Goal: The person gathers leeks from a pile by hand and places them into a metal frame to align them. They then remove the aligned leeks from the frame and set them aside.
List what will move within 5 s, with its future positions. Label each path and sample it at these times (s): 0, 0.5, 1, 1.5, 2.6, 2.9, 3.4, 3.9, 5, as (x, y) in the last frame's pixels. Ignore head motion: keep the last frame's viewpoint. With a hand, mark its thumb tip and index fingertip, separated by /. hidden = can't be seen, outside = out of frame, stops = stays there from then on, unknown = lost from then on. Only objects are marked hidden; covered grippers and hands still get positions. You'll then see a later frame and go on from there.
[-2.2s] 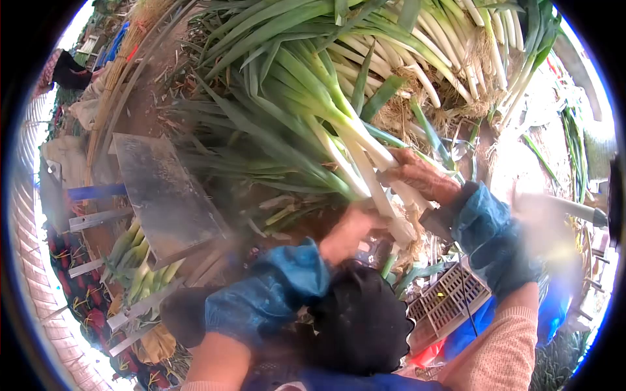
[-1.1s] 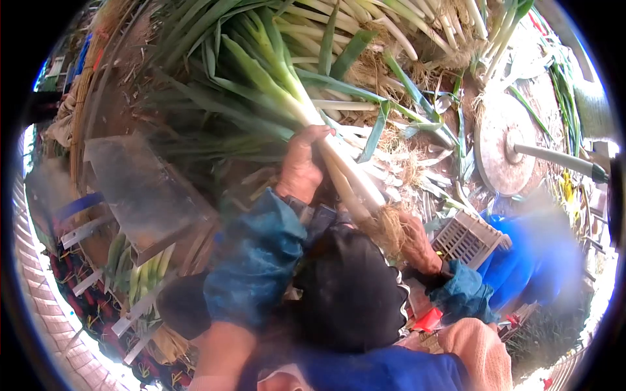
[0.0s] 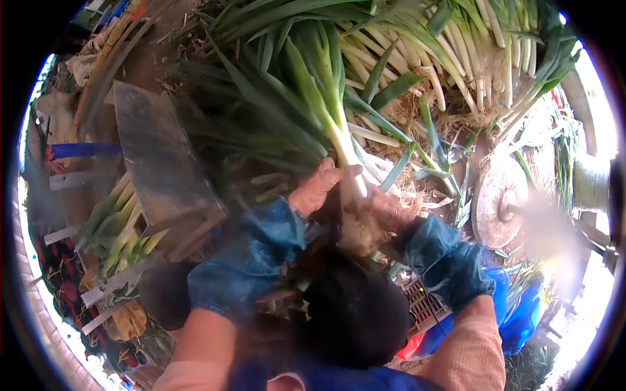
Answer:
first bunch of leeks: (335, 127) (354, 122) (403, 134) (465, 230) outside outside outside hidden (107, 185)
left hand: (359, 165)/(359, 156) (368, 162)/(357, 164) (371, 163)/(382, 167) (345, 173)/(343, 171) (506, 367)/(530, 304) outside/(491, 356) unknown
right hand: (356, 207)/(348, 181) (388, 203)/(382, 178) (461, 272)/(451, 230) (471, 371)/(474, 316) outside outside outside unknown

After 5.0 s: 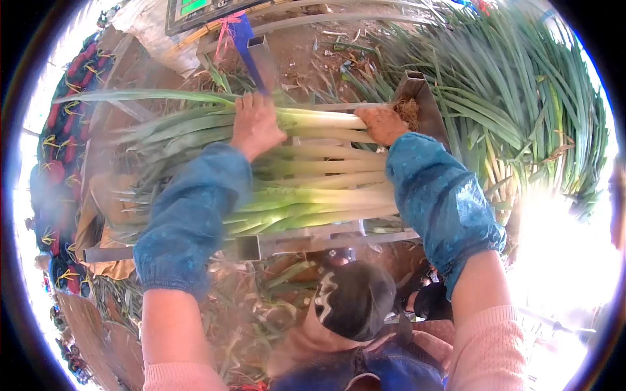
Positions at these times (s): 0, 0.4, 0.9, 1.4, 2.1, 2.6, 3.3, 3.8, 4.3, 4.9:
first bunch of leeks: (298, 122) (297, 120) (292, 124) (292, 124) (300, 124) (298, 121) (312, 127) (311, 130) (296, 127) (300, 131)
single thick leek: hidden hidden (264, 90) (267, 211) (282, 217) (282, 217) (282, 217) (282, 217) (276, 217) (177, 226)
left hand: (280, 128)/(269, 103) (273, 124)/(263, 112) (218, 101)/(219, 77) (225, 228)/(209, 181) (268, 133)/(265, 113) (280, 128)/(266, 116) (288, 134)/(284, 125) (296, 129)/(276, 127) (281, 125)/(270, 113) (173, 251)/(177, 215)
right hand: (369, 122)/(357, 111) (370, 120)/(360, 115) (356, 103)/(342, 81) (354, 192)/(343, 181) (358, 124)/(352, 118) (354, 116)/(352, 115) (350, 127)/(345, 116) (355, 105)/(339, 79) (340, 163)/(331, 157) (336, 111)/(307, 96)

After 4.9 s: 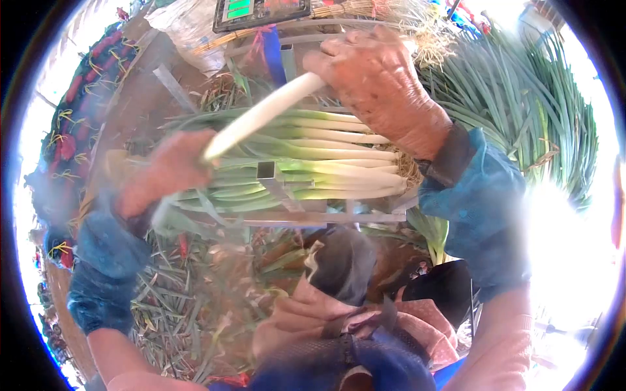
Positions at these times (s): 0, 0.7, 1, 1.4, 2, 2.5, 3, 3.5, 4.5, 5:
single thick leek: (225, 140) (300, 101) (302, 106) (316, 112) (310, 111) (316, 113) (313, 117) (292, 117) (282, 116) hidden
left hand: (210, 166)/(221, 143) (293, 106)/(285, 98) (295, 105)/(282, 104) (303, 120)/(290, 99) (301, 122)/(287, 115) (299, 120)/(303, 119) (286, 123)/(290, 111) (205, 128)/(207, 107) (181, 163)/(181, 161) (166, 146)/(169, 121)
right hand: (335, 73)/(323, 66) (353, 115)/(358, 110) (351, 120)/(356, 113) (352, 122)/(355, 113) (340, 118)/(352, 114) (322, 128)/(330, 106) (319, 128)/(330, 112) (313, 129)/(324, 108) (309, 187)/(305, 159) (360, 168)/(356, 133)

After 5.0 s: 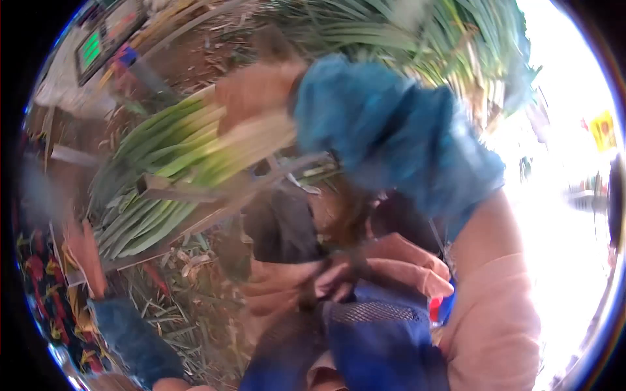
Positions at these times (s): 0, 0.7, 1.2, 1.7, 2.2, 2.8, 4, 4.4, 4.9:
second bunch of leeks: hidden (438, 151) (417, 128) (413, 130) (405, 133) (422, 133) (531, 138) (68, 110) (163, 129)
left hand: (82, 217)/(73, 195) (405, 145)/(408, 136) (384, 158)/(382, 152) (386, 134)/(383, 134) (388, 37)/(385, 25) (398, 139)/(394, 143) (477, 63)/(480, 40) unknown
right hand: (229, 134)/(215, 102) (420, 195)/(423, 184) (398, 171)/(406, 160) (397, 175)/(400, 165) (392, 179)/(390, 164) (420, 177)/(407, 167) (513, 222)/(520, 182) (177, 105)/(145, 72) (257, 108)/(245, 94)

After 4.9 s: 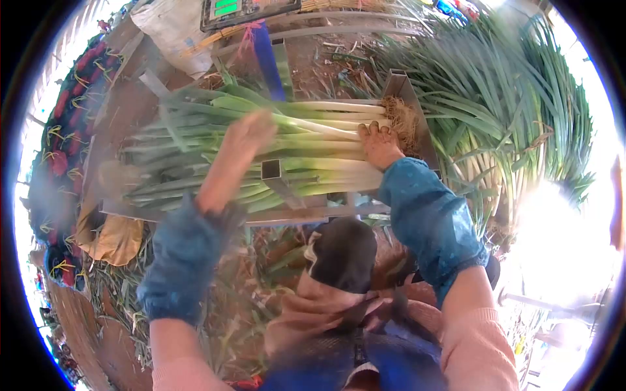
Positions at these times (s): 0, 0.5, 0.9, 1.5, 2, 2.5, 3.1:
second bunch of leeks: (289, 119) (299, 127) (289, 130) stops
single long leek with roots: hidden hidden hidden (279, 106) (251, 38) (273, 102) (276, 106)
left hand: (270, 125)/(269, 115) (284, 156)/(285, 139) (281, 158)/(288, 141) (263, 140)/(259, 109) (234, 50)/(236, 30) (266, 93)/(247, 92) (178, 73)/(176, 76)
right hand: (371, 143)/(364, 125) (355, 145)/(349, 134) (340, 147)/(338, 137) (337, 104)/(325, 86) (335, 59)/(327, 36) (331, 99)/(323, 91) (332, 110)/(325, 100)

